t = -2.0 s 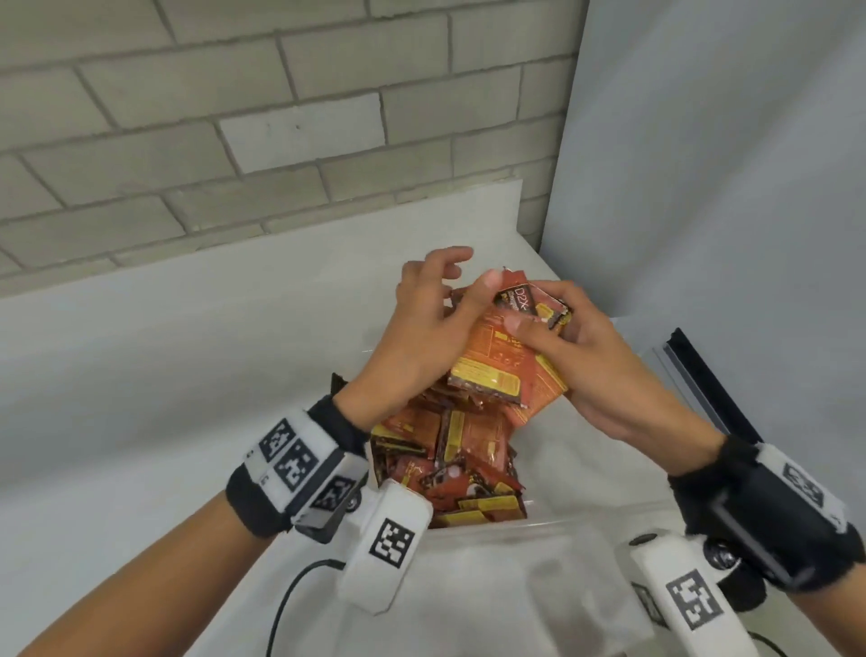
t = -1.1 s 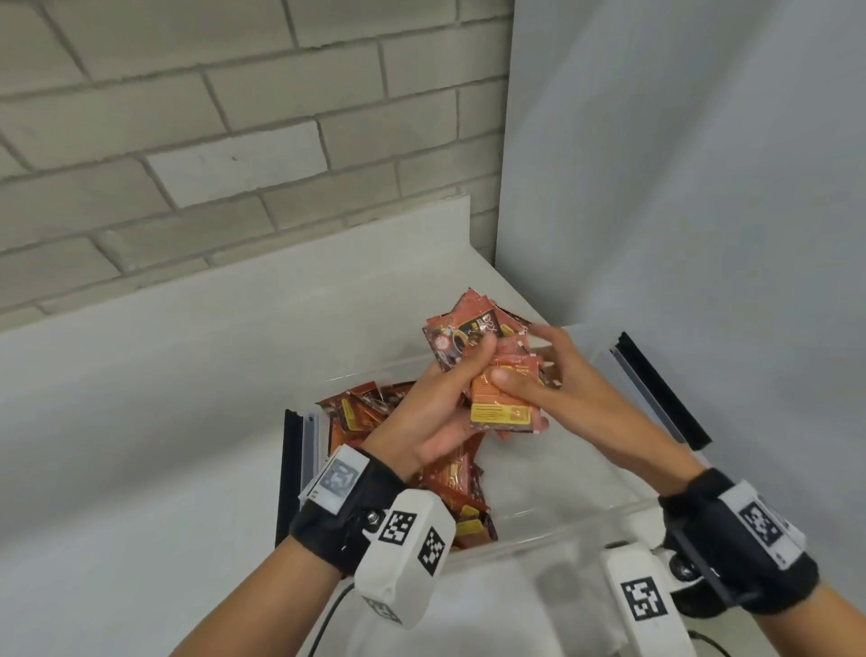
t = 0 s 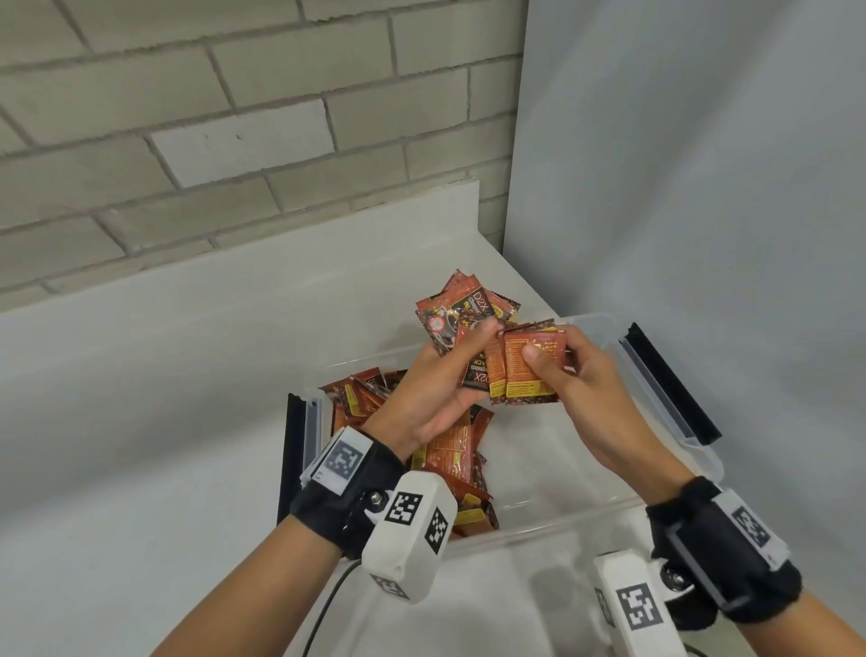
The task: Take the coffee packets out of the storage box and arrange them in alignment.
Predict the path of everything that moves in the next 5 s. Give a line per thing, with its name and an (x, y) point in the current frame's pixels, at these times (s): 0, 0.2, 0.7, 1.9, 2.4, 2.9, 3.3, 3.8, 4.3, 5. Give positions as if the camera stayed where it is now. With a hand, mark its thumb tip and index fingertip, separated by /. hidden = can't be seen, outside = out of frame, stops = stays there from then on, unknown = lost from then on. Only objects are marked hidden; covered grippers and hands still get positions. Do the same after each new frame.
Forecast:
stack of orange coffee packets: (492, 341) (494, 337) (500, 335) (505, 343) (537, 326) (539, 336) (570, 327) (609, 309) (621, 337) (616, 346)
left hand: (493, 326)/(504, 318) (477, 315)/(495, 316) (460, 299)/(496, 301) (489, 325)/(499, 321) (498, 290)/(513, 303) (510, 311)/(507, 319) (561, 343)/(536, 318) (593, 371)/(665, 272) (632, 376)/(659, 290) (639, 408)/(655, 324)
right hand: (527, 341)/(524, 326) (536, 336)/(533, 326) (541, 336)/(546, 321) (539, 334)/(528, 316) (569, 321)/(559, 303) (559, 326)/(537, 314) (583, 316)/(562, 304) (569, 309)/(611, 271) (658, 291)/(574, 293) (580, 371)/(555, 341)

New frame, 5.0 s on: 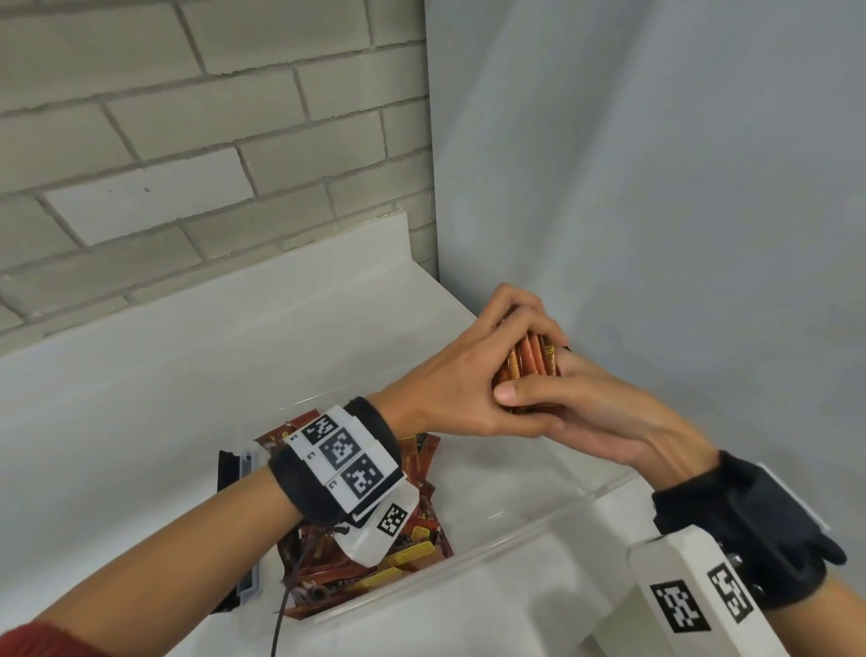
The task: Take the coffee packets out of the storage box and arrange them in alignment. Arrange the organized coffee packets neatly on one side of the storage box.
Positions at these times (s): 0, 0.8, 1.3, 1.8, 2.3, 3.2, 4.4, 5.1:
stack of orange coffee packets: (529, 363) (556, 374) (552, 379) (572, 378) (586, 367) (620, 350) (585, 357) (563, 382)
orange coffee packet: hidden (544, 371) (521, 367) (529, 376) (538, 353) (498, 383) stops
orange coffee packet: hidden hidden hidden hidden hidden hidden (585, 355) (549, 322)
left hand: (558, 418)/(562, 338) (531, 359)/(534, 320) (504, 362)/(503, 346) (497, 326)/(512, 313) (509, 364)/(512, 358) (477, 384)/(474, 394) (479, 397)/(471, 397) (528, 311)/(527, 300)
right hand: (498, 391)/(473, 366) (544, 383)/(520, 354) (578, 333)/(508, 349) (558, 375)/(520, 338) (542, 367)/(546, 315) (600, 326)/(613, 300) (576, 346)/(565, 312) (577, 336)/(525, 328)

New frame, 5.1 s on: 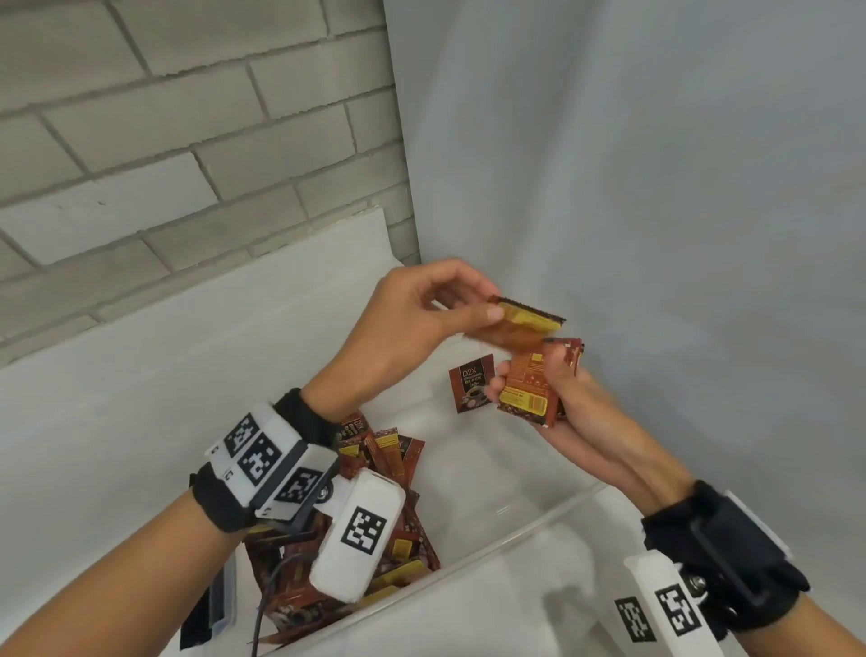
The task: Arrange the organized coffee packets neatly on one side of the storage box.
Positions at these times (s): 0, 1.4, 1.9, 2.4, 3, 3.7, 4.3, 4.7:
stack of orange coffee packets: (539, 383) (598, 349) (598, 349) (595, 350) (562, 358) (539, 384) (545, 384) (554, 376)
orange coffee packet: (516, 325) (476, 384) (479, 380) (481, 379) (472, 381) stops
orange coffee packet: hidden hidden hidden hidden (552, 357) (535, 385) (516, 369) (506, 371)
left hand: (497, 312)/(496, 300) (472, 368)/(484, 369) (463, 373)/(473, 376) (468, 361)/(475, 357) (499, 321)/(506, 331) (498, 344)/(504, 329) (484, 305)/(504, 296) (489, 357)/(502, 341)
right hand: (547, 337)/(501, 326) (580, 320)/(587, 295) (577, 318)/(586, 295) (583, 318)/(584, 296) (542, 354)/(531, 309) (582, 324)/(481, 347) (519, 378)/(495, 340) (512, 371)/(499, 334)

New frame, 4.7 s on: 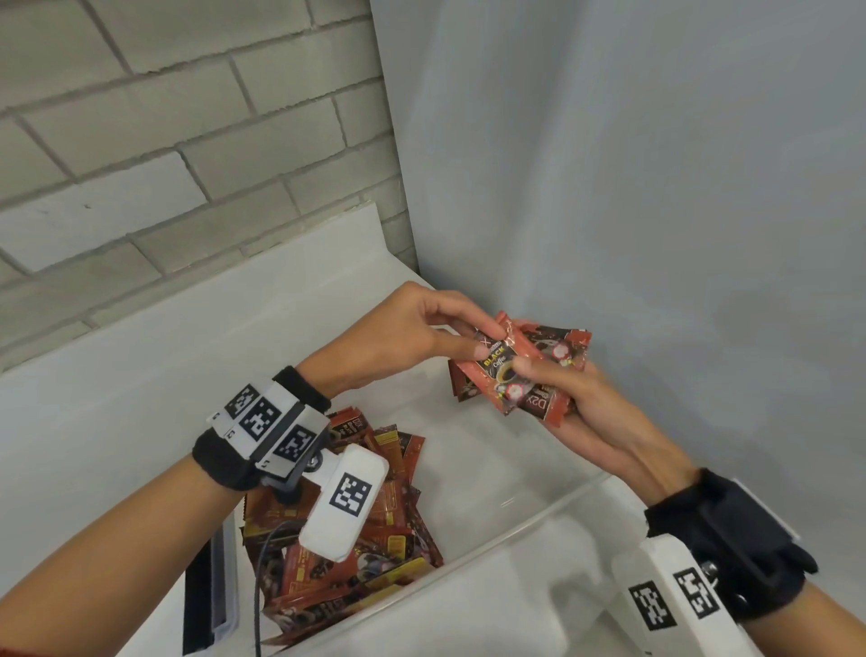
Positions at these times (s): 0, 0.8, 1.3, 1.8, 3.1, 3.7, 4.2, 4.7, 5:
stack of orange coffee packets: (552, 368) (583, 343) (564, 351) (562, 348) (586, 340) (598, 341) (594, 340) (565, 343) (561, 354)
orange coffee packet: (502, 366) (480, 376) (479, 380) (479, 380) hidden hidden hidden hidden hidden
orange coffee packet: hidden (584, 341) (558, 353) (535, 352) (489, 358) (485, 376) (485, 377) (501, 422) (501, 422)
orange coffee packet: hidden hidden hidden hidden (586, 340) (598, 341) (594, 340) (554, 341) (530, 352)
left hand: (485, 351)/(499, 334) (471, 366)/(498, 370) (479, 347)/(497, 346) (515, 348)/(509, 327) (475, 335)/(488, 329) (485, 364)/(499, 368) (488, 366)/(497, 365) (502, 302)/(504, 312) (527, 312)/(524, 301)
right hand: (509, 365)/(496, 327) (562, 306)/(566, 287) (549, 332)/(544, 298) (531, 338)/(520, 304) (544, 328)/(561, 294) (568, 308)/(579, 288) (562, 314)/(574, 292) (546, 332)/(528, 304) (528, 341)/(512, 316)

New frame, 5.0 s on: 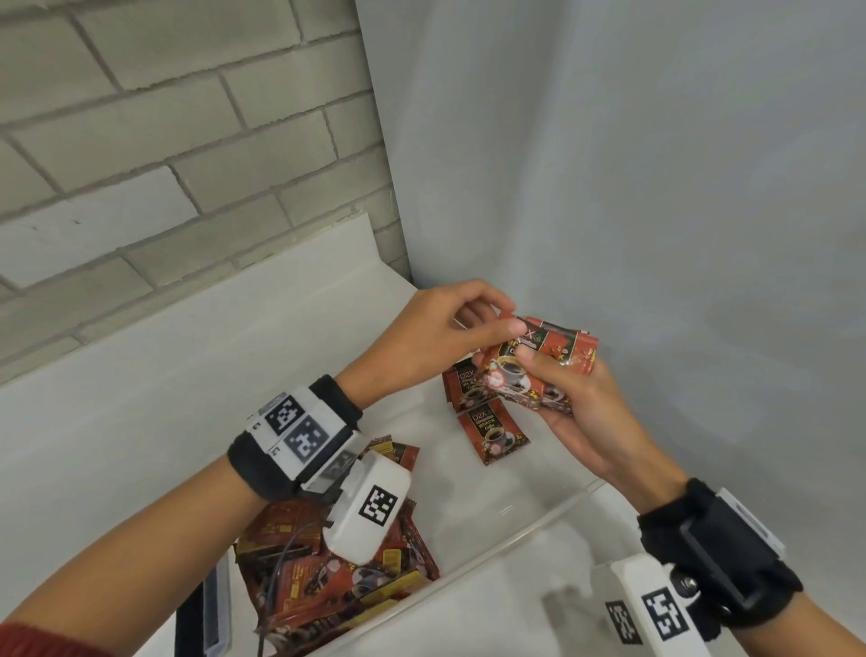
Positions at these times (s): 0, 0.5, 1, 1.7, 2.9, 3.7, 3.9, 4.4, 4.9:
stack of orange coffee packets: (552, 363) (547, 367) (601, 340) (600, 348) (490, 404) (498, 402) (498, 402) (477, 369) (469, 362)
orange coffee packet: (492, 431) (492, 431) (492, 431) (517, 461) hidden hidden hidden hidden hidden
orange coffee packet: (521, 362) (506, 377) (472, 391) hidden (472, 382) (476, 382) (476, 385) (461, 384) (460, 386)
left hand: (518, 322)/(514, 311) (505, 362)/(499, 352) (471, 367)/(469, 360) (525, 441)/(496, 414) (429, 390)/(428, 399) (461, 436)/(494, 404) (459, 433)/(473, 414) (461, 432)/(476, 411) (460, 424)/(476, 407)
right hand: (519, 351)/(503, 325) (500, 376)/(492, 338) (560, 318)/(571, 298) (572, 315)/(574, 298) (481, 423)/(465, 410) (485, 419)/(467, 395) (485, 417)/(468, 397) (462, 390)/(465, 385) (457, 388)/(455, 386)

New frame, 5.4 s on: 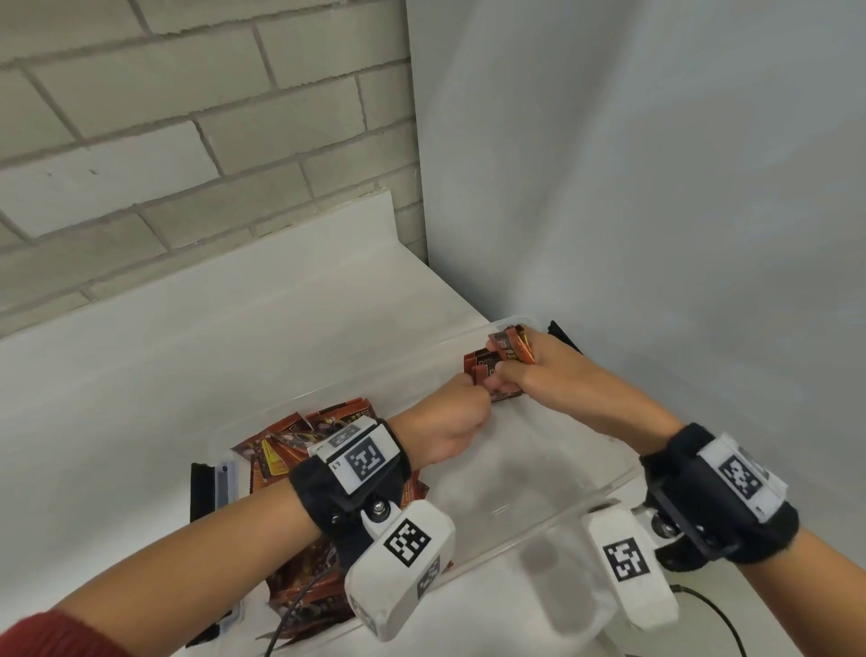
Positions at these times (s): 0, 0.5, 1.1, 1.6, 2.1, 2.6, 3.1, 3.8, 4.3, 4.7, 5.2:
stack of orange coffee packets: (513, 345) (523, 396) (555, 395) (566, 400) (604, 367) (605, 367) (605, 365) (582, 367) (592, 368) (576, 380) (593, 373)
orange coffee packet: hidden hidden (554, 397) (548, 404) (498, 393) (506, 377) (510, 379) (508, 389) stops
orange coffee packet: hidden hidden hidden hidden (604, 367) (604, 367) (604, 365) (571, 367) (549, 373) (560, 355) (545, 373)
left hand: (481, 416)/(516, 393) (480, 432)/(524, 410) (453, 437)/(464, 412) (539, 360)/(539, 364) (490, 360)/(504, 355) (497, 367)/(518, 370) (511, 368)/(528, 366) (522, 327)/(525, 325) (536, 346)/(540, 330) (523, 335)/(538, 315) (494, 331)/(526, 338)
right hand: (498, 372)/(486, 359) (496, 419)/(480, 415) (510, 390)/(499, 388) (539, 387)/(511, 382) (591, 334)/(563, 315) (605, 327)/(570, 310) (599, 321)/(575, 312) (575, 347)/(546, 326) (558, 351)/(529, 336) (603, 315)/(520, 348) (544, 365)/(537, 360)

